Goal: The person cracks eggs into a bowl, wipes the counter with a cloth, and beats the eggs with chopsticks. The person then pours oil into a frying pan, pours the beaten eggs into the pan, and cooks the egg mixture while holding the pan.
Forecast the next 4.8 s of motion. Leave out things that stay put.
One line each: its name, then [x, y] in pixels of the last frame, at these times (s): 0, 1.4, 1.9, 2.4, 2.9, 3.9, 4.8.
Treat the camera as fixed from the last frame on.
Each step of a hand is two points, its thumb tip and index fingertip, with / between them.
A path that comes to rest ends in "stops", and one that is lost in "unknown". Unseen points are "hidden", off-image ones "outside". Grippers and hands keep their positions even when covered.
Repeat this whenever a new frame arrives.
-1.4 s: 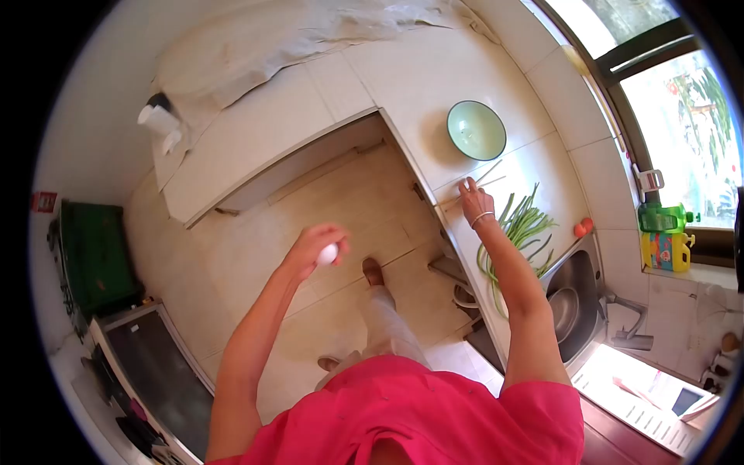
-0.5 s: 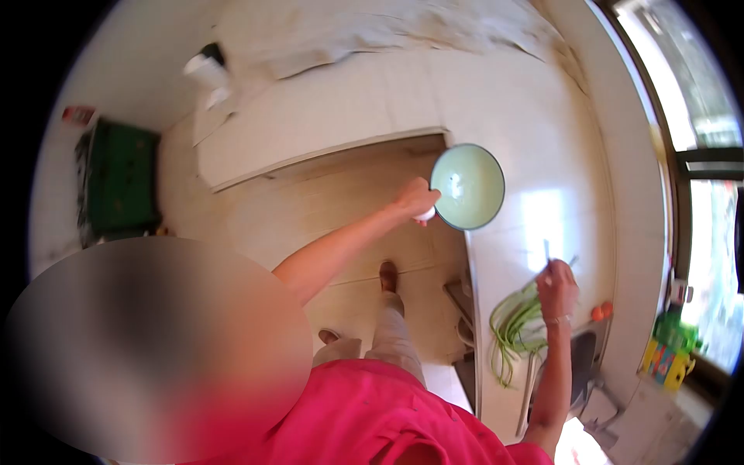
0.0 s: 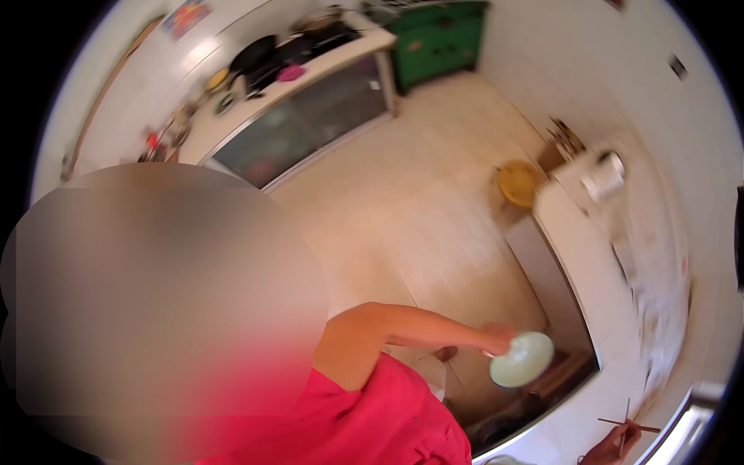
green enamel bowl: [522, 359] [188, 146] [189, 139] stops
pair of wooden chopsticks: [627, 425] [203, 121] [206, 127] stops
white egg: hidden hidden hidden hidden [192, 122] [183, 127] [177, 125]
white egg: hidden [190, 165] [190, 155] [188, 152] [174, 146] [178, 137] [172, 131]
left hand: [504, 349]/[501, 349] [187, 157]/[194, 158] [188, 149]/[193, 151] [186, 145]/[192, 149] [173, 142]/[176, 143] [175, 136]/[180, 134] [174, 125]/[176, 129]
right hand: [626, 419]/[627, 424] [202, 122]/[197, 121] [204, 128]/[202, 128] [206, 128]/[205, 129] [190, 120]/[191, 124] [183, 124]/[184, 126] [177, 124]/[178, 127]

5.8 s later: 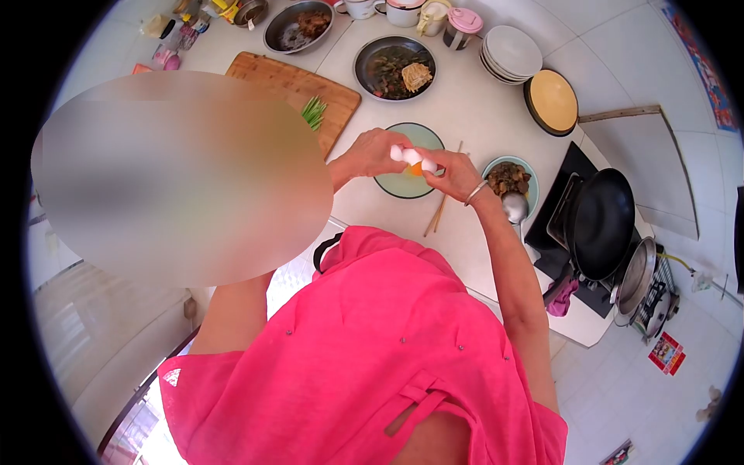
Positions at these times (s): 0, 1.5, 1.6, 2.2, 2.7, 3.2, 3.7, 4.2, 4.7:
white egg: [420, 160] [408, 155] [397, 155] [186, 204] [129, 236] hidden hidden hidden hidden
white egg: [396, 152] [373, 173] [368, 179] [186, 222] [161, 286] [165, 251] [291, 184] [355, 180] [378, 151]
left hand: [403, 165]/[406, 151] [390, 160]/[389, 161] [381, 160]/[382, 161] [182, 215]/[191, 209] [156, 276]/[161, 274] [163, 255]/[166, 242] [291, 192]/[296, 171] [356, 186]/[356, 168] [373, 159]/[384, 141]
right hand: [425, 175]/[417, 150] [420, 157]/[422, 143] [403, 156]/[405, 139] [185, 201]/[184, 193] [125, 237]/[128, 226] [184, 237]/[183, 230] [299, 214]/[298, 205] [396, 210]/[391, 201] [404, 186]/[406, 190]

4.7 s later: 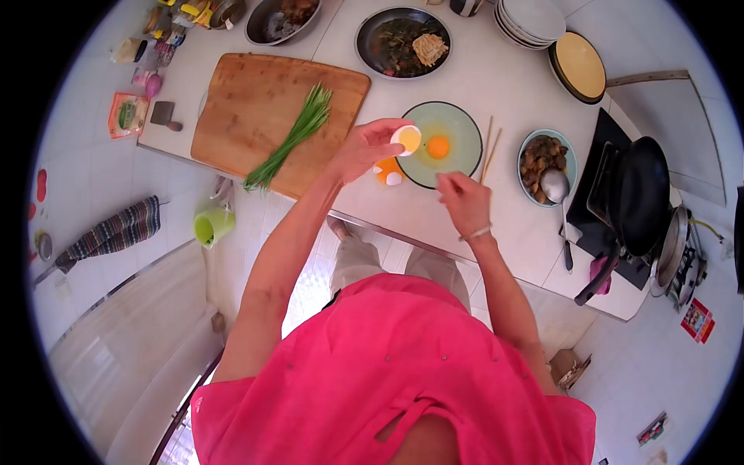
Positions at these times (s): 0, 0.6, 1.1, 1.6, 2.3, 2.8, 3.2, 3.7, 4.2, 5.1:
green enamel bowl: [439, 144] [439, 144] [439, 144] [439, 144] [439, 144] [439, 144] [439, 144] [438, 144] [440, 152] [235, 267]
white egg: [406, 139] [419, 137] [428, 141] [442, 133] [449, 143] [439, 151] [439, 152] [451, 153] [476, 145] [144, 283]
left hand: [402, 150]/[410, 126] [420, 147]/[427, 126] [427, 151]/[432, 133] [440, 148]/[442, 112] [390, 139]/[383, 129] [370, 173]/[371, 166] [370, 173]/[369, 168] [406, 167]/[401, 145] [412, 178]/[409, 151] [233, 298]/[225, 277]
right hand: [441, 177]/[442, 181] [435, 178]/[437, 173] [452, 162]/[456, 150] [451, 153]/[443, 125] [443, 160]/[453, 133] [429, 165]/[442, 141] [430, 165]/[442, 141] [444, 161]/[455, 140] [460, 161]/[471, 137] [149, 289]/[140, 278]

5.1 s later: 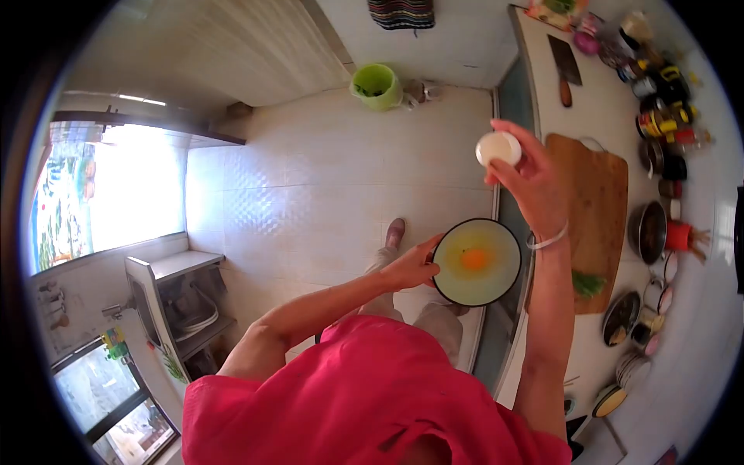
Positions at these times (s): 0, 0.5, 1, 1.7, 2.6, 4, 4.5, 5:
green enamel bowl: [475, 262] [387, 187] [431, 231] [487, 318] [499, 330] stops
white egg: [499, 150] [360, 53] hidden hidden hidden hidden hidden hidden
left hand: [437, 271]/[449, 239] [350, 202]/[356, 175] [400, 234]/[409, 215] [472, 312]/[482, 299] [489, 321]/[500, 309] stops
right hand: [493, 167]/[498, 130] [368, 54]/[381, 38] [498, 224]/[493, 221] [578, 361]/[574, 353] [549, 349]/[540, 345] [527, 347]/[518, 344] [578, 344]/[568, 338] [563, 355]/[554, 350]

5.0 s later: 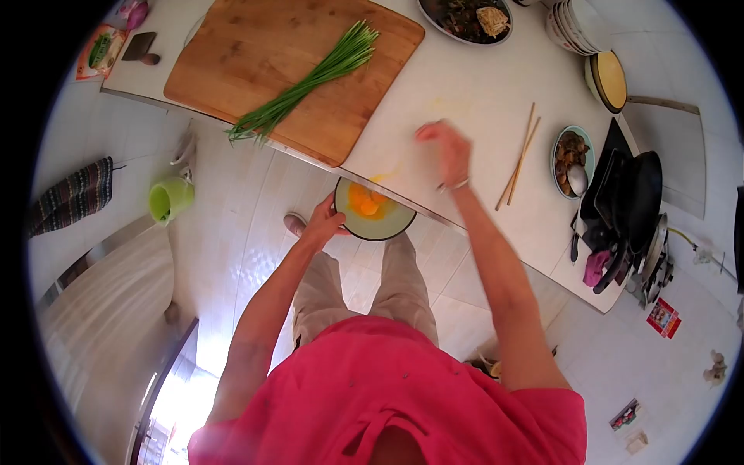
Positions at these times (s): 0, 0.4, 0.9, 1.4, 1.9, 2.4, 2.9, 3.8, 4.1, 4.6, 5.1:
green enamel bowl: [375, 203] [377, 202] [377, 201] [371, 205] [369, 207] [381, 213] [388, 219] [393, 214] [382, 219] [361, 236] [356, 247]
purple cloth: [596, 267] [596, 267] [596, 267] [596, 267] [596, 267] [596, 267] [597, 267] [484, 209] [417, 111] [376, 158] [459, 208]
left hand: [345, 216]/[346, 191] [345, 214]/[347, 190] [347, 210]/[348, 183] [347, 213]/[350, 186] [345, 217]/[345, 191] [351, 222]/[356, 203] [370, 221]/[372, 204] [364, 224]/[366, 202] [350, 233]/[354, 209] [330, 251]/[332, 226] [323, 263]/[327, 236]
right hand: [438, 129]/[424, 140] [416, 153]/[405, 163] [395, 137]/[383, 148] [379, 184]/[370, 194] [353, 185]/[353, 191] [388, 211]/[377, 211] [592, 275]/[598, 274] [477, 225]/[485, 208] [390, 127]/[408, 93] [363, 190]/[366, 156] [454, 229]/[453, 207]

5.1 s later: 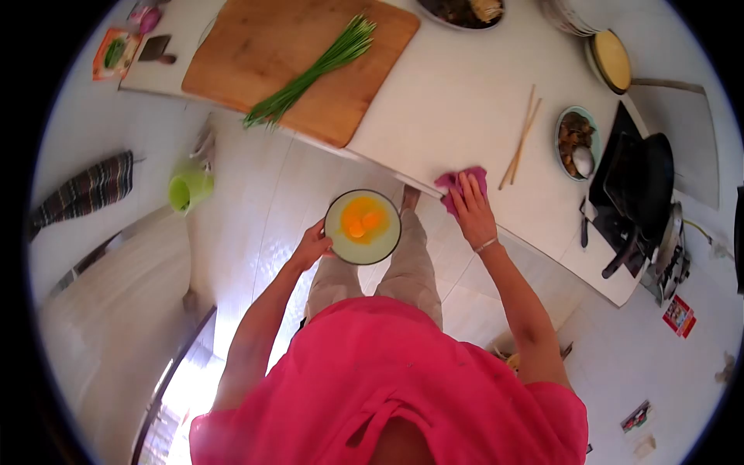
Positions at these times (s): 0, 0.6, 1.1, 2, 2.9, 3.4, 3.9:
green enamel bowl: [363, 227] [373, 189] [446, 138] [431, 132] [224, 229] [173, 266] [143, 278]
pair of wooden chopsticks: [522, 137] [522, 137] [522, 137] [599, 157] [314, 227] [247, 188] [168, 199]
purple cloth: [463, 188] [477, 79] [494, 84] stops
small white eggshell fragment: hidden hidden hidden hidden hidden [189, 242] [144, 243]
left hand: [331, 242]/[335, 216] [334, 214]/[340, 187] [410, 160]/[410, 134] [387, 173]/[371, 128] [210, 278]/[203, 238] [177, 307]/[169, 274] [153, 310]/[150, 289]
right hand: [457, 208]/[455, 186] [458, 81]/[469, 59] [530, 156]/[526, 148] [649, 153]/[627, 142] [271, 258]/[261, 246] [216, 197]/[214, 202] [147, 206]/[146, 214]

